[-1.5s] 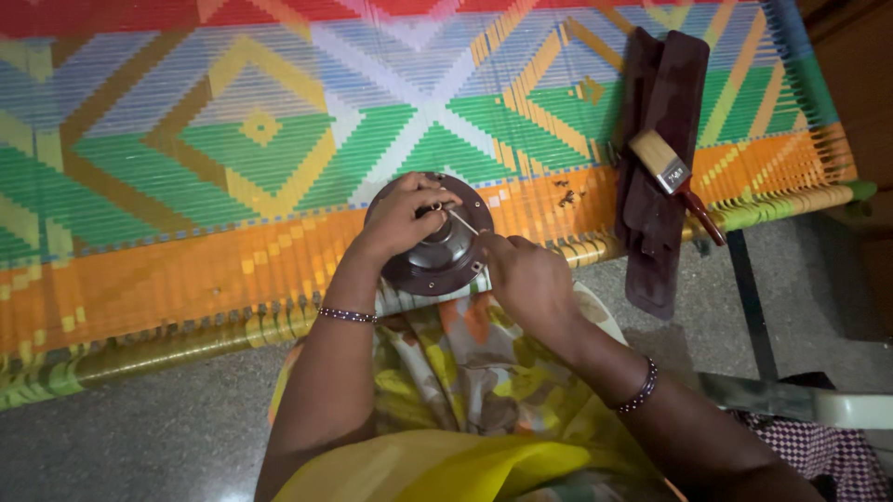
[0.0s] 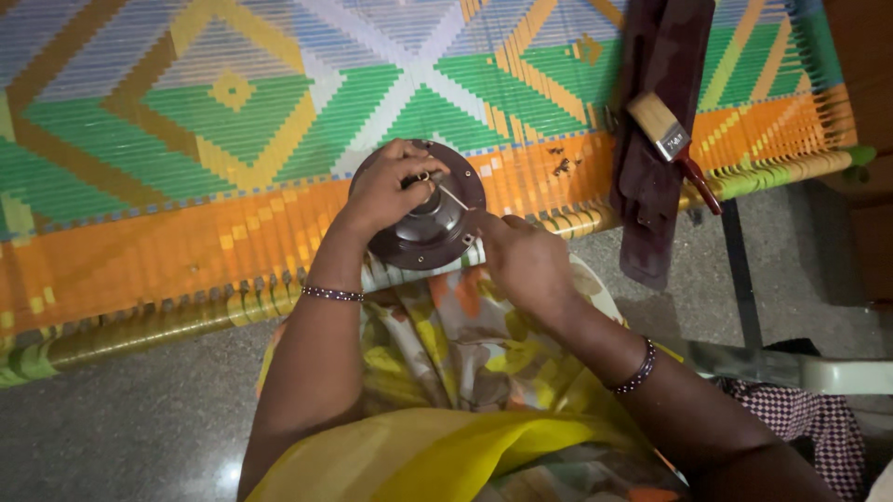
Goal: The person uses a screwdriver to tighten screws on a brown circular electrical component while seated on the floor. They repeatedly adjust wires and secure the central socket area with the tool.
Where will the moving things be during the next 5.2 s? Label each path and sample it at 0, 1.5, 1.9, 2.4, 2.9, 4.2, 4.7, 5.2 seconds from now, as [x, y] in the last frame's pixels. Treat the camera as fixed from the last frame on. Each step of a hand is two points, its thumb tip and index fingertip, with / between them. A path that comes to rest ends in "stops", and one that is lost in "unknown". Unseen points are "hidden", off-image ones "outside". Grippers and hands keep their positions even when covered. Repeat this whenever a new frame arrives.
right hand: [487, 237]/[471, 217] [488, 240]/[478, 223] [479, 224]/[475, 221] [484, 220]/[480, 203] [488, 243]/[471, 220] [485, 244]/[470, 211] [480, 215]/[474, 205] [506, 248]/[495, 217]

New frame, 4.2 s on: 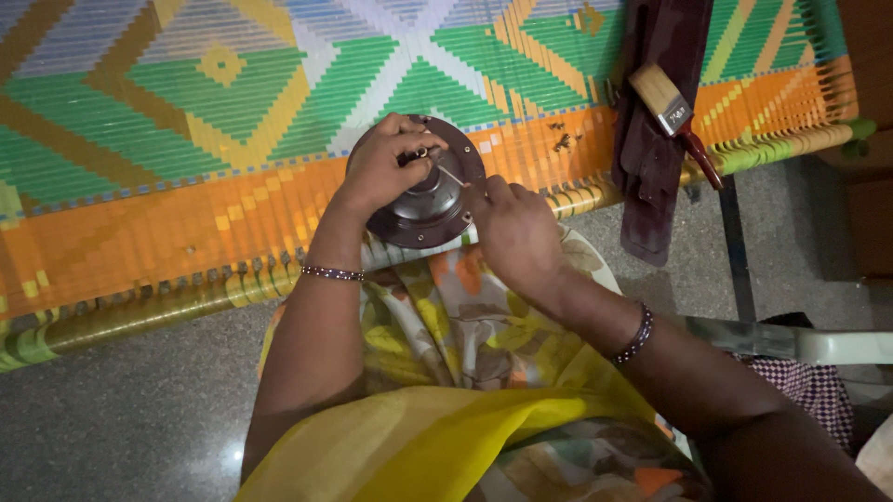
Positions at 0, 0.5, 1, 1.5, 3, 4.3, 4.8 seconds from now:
right hand: [484, 222]/[469, 189] [479, 194]/[473, 183] [506, 226]/[494, 195] [485, 230]/[478, 202] [484, 230]/[473, 202] [488, 197]/[479, 179] [485, 192]/[481, 182]

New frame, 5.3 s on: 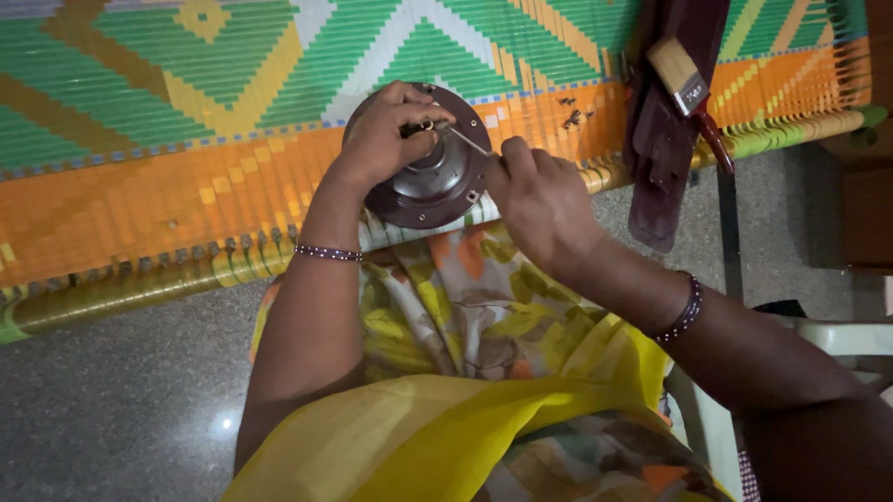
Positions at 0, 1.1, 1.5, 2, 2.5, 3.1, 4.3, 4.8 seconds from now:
black-handled screwdriver: [493, 156] [496, 140] [496, 157] [500, 148] [498, 138] [489, 142] [495, 164] [495, 162]
right hand: [509, 192]/[504, 179] [523, 170]/[517, 161] [515, 184]/[506, 168] [527, 179]/[532, 152] [507, 153]/[519, 136] [487, 154]/[514, 149] [512, 194]/[524, 176] [505, 192]/[520, 173]

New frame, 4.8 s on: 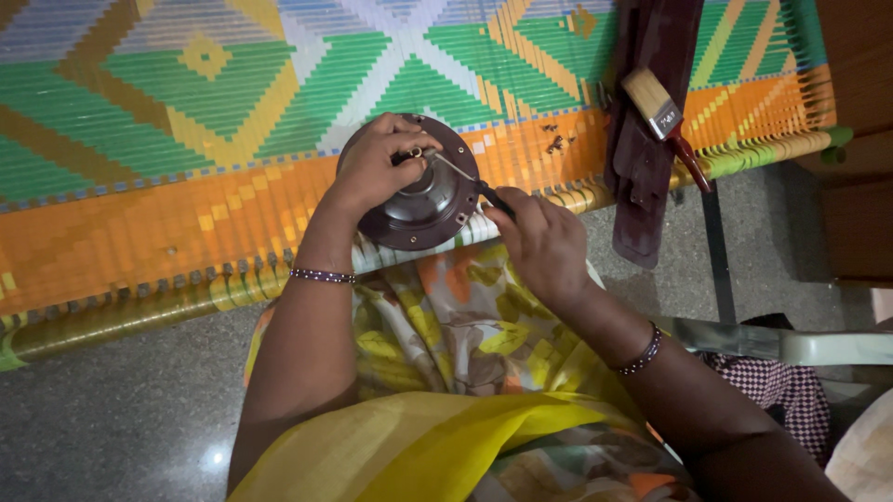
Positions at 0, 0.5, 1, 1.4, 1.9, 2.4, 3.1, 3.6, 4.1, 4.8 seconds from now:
right hand: [490, 214]/[504, 196] [473, 189]/[492, 197] [498, 207]/[492, 184] [506, 219]/[481, 179] [471, 210]/[486, 191] [502, 229]/[505, 199] [494, 219]/[493, 195] [505, 222]/[491, 195] [502, 224]/[488, 195] [472, 209]/[486, 190]

